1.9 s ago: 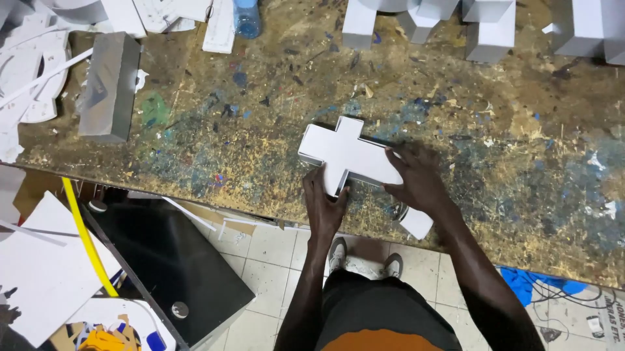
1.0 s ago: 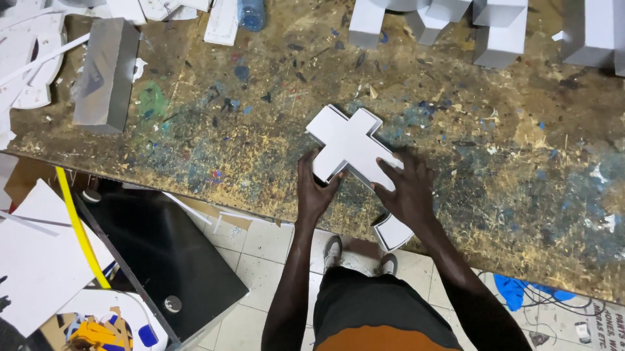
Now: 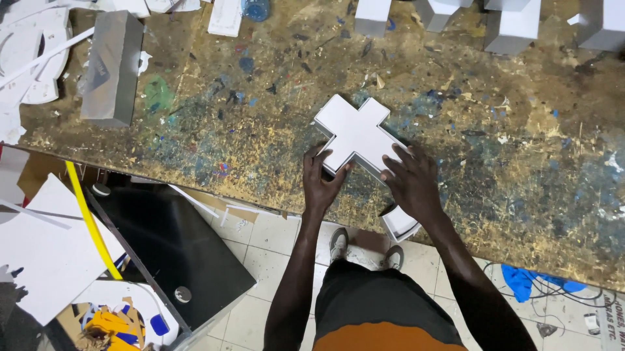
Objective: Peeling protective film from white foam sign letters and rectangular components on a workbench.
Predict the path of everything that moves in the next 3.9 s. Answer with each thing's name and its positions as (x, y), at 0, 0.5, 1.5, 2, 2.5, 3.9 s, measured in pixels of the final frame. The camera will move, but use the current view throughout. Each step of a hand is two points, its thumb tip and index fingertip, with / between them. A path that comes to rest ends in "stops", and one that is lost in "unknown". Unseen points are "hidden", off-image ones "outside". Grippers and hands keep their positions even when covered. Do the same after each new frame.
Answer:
white 3D letter t: (375, 147) (370, 146) (373, 143) (415, 135) (428, 103) outside
left hand: (352, 166)/(333, 150) (352, 164)/(333, 142) (352, 154)/(328, 138) (376, 120)/(333, 78) (412, 143)/(417, 120) outside
right hand: (380, 174)/(381, 158) (370, 144)/(370, 132) (365, 173)/(364, 147) (419, 161)/(415, 143) (471, 142)/(456, 128) outside

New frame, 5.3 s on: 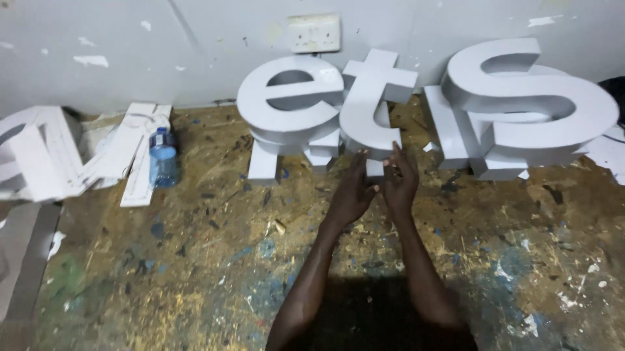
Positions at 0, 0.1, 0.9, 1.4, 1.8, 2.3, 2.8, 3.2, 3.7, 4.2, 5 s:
white rectangular sign block: (24, 261) (24, 261) (24, 261) (24, 261) (24, 261) (27, 257) (50, 249) (49, 254) (76, 276) (91, 271) (81, 273)
left hand: (378, 188)/(369, 152) (381, 203)/(369, 165) (226, 323)/(217, 295) outside/(92, 332) outside/(37, 339) outside (14, 316)/(6, 303) (7, 326)/outside (55, 300)/(61, 292) (106, 288)/(112, 285) (78, 295)/(76, 298)
right hand: (388, 162)/(395, 142) (379, 180)/(390, 156) (210, 308)/(203, 307) (102, 334)/(95, 318) (70, 335)/(75, 324) (16, 322)/(23, 317) (26, 303)/(42, 302) (28, 299)/(47, 291) (85, 290)/(94, 286) (89, 297)/(97, 292) (88, 300)/(98, 297)

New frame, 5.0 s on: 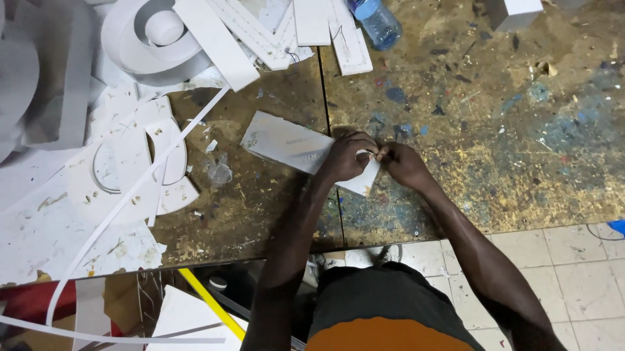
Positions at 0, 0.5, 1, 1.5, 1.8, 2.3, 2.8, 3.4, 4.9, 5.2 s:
small brown film scrap: hidden (365, 159) (360, 150) (362, 147) (361, 147) (361, 141) (357, 142) hidden (341, 155) (339, 153)
left hand: (369, 155)/(376, 154) (373, 156)/(373, 156) (358, 140)/(359, 140) (358, 138)/(358, 138) (357, 135)/(357, 136) (359, 132)/(359, 132) (357, 135)/(350, 114) (378, 173)/(380, 163) (379, 173)/(382, 167) (377, 168)/(377, 158)
right hand: (381, 158)/(379, 157) (382, 153)/(374, 153) (374, 173)/(373, 165) (385, 174)/(379, 163) (388, 169)/(383, 165) (381, 166)/(377, 169) (382, 162)/(370, 155) (388, 164)/(386, 160) stops

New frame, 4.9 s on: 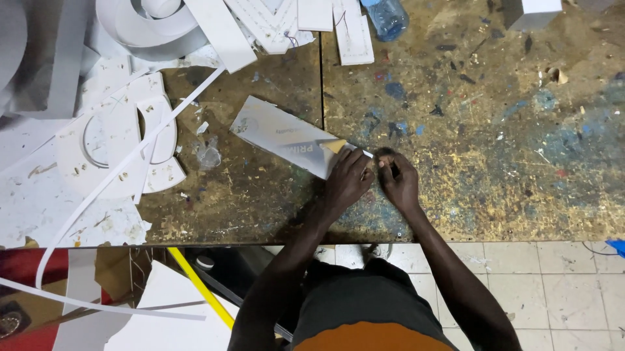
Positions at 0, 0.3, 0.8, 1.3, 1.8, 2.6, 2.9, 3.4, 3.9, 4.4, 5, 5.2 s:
white rectangular sign block: (301, 140) (301, 140) (299, 143) (298, 145) (296, 139) (322, 152) (330, 156) (330, 165) (330, 166) (321, 167) stops
small brown film scrap: (335, 146) (332, 145) (337, 140) (258, 125) (180, 144) (266, 143) stops
curled brown film piece: hidden hidden hidden hidden hidden (345, 132) (365, 138) (400, 135) (452, 61) (472, 120) stops
left hand: (367, 170)/(371, 164) (365, 164)/(366, 154) (345, 140)/(333, 140) (252, 110)/(254, 117) (182, 140)/(160, 132) (326, 131)/(317, 100) (357, 135)/(352, 110) (372, 158)/(380, 136) (369, 158)/(378, 141) (394, 157)/(391, 153) (379, 164)/(380, 154) (377, 164)/(379, 154)
right hand: (380, 162)/(380, 161) (381, 161)/(380, 160) (338, 168)/(358, 128) (303, 175)/(320, 125) (306, 173)/(310, 125) (353, 136)/(347, 130) (371, 143)/(368, 137) (413, 128)/(410, 130) (474, 52)/(465, 44) (393, 151)/(393, 145) (397, 165)/(392, 163) (397, 163)/(394, 163)

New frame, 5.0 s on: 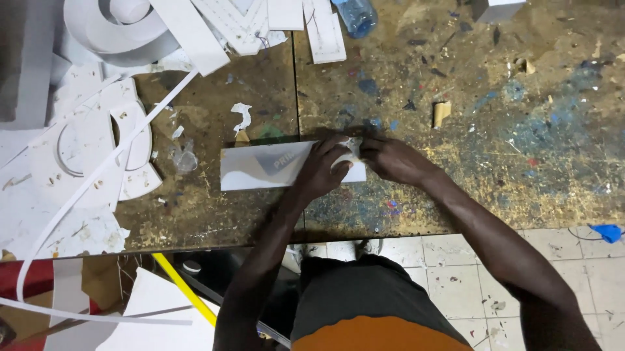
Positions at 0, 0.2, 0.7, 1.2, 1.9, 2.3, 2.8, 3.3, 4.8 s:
large brown film sheet: (351, 146) (350, 145) (349, 146) (350, 147) (343, 146) (350, 151) (347, 147) (331, 146) (342, 153)
left hand: (350, 163)/(350, 153) (348, 163)/(349, 153) (349, 163)/(348, 154) (349, 162)/(349, 155) (348, 160)/(348, 153) (359, 158)/(351, 153) (349, 144)/(343, 149) (322, 145)/(320, 141) (344, 164)/(348, 149)
right hand: (366, 163)/(363, 161) (366, 161)/(365, 161) (367, 164)/(363, 158) (364, 158)/(360, 152) (372, 154)/(352, 152) (362, 157)/(353, 148) (369, 147)/(366, 139) (363, 167)/(356, 161) (364, 158)/(352, 158)

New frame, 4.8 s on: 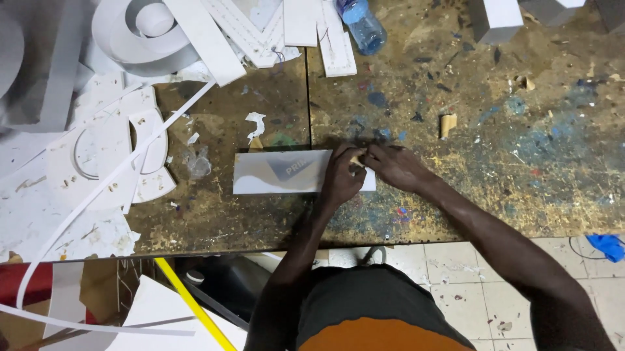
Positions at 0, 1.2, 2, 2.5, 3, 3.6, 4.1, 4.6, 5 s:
white rectangular sign block: (304, 172) (304, 171) (304, 170) (302, 172) (305, 173) (300, 173) (301, 171) (299, 169) (281, 176)
large brown film sheet: (358, 158) (339, 157) (337, 157) (340, 160) (341, 159) (309, 154) (246, 152) (124, 183) hidden
left hand: (360, 168)/(365, 154) (341, 152)/(345, 147) (337, 157)/(345, 155) (343, 158)/(348, 159) (346, 169)/(341, 161) (318, 148)/(316, 146) (231, 143)/(236, 134) (82, 201)/(79, 181) (243, 170)/(257, 158)
right hand: (379, 164)/(367, 163) (368, 170)/(365, 168) (367, 170)/(359, 169) (362, 163)/(352, 167) (361, 159)/(336, 153) (319, 179)/(321, 135) (309, 185)/(314, 143) (309, 182)/(314, 148) (261, 170)/(259, 146)

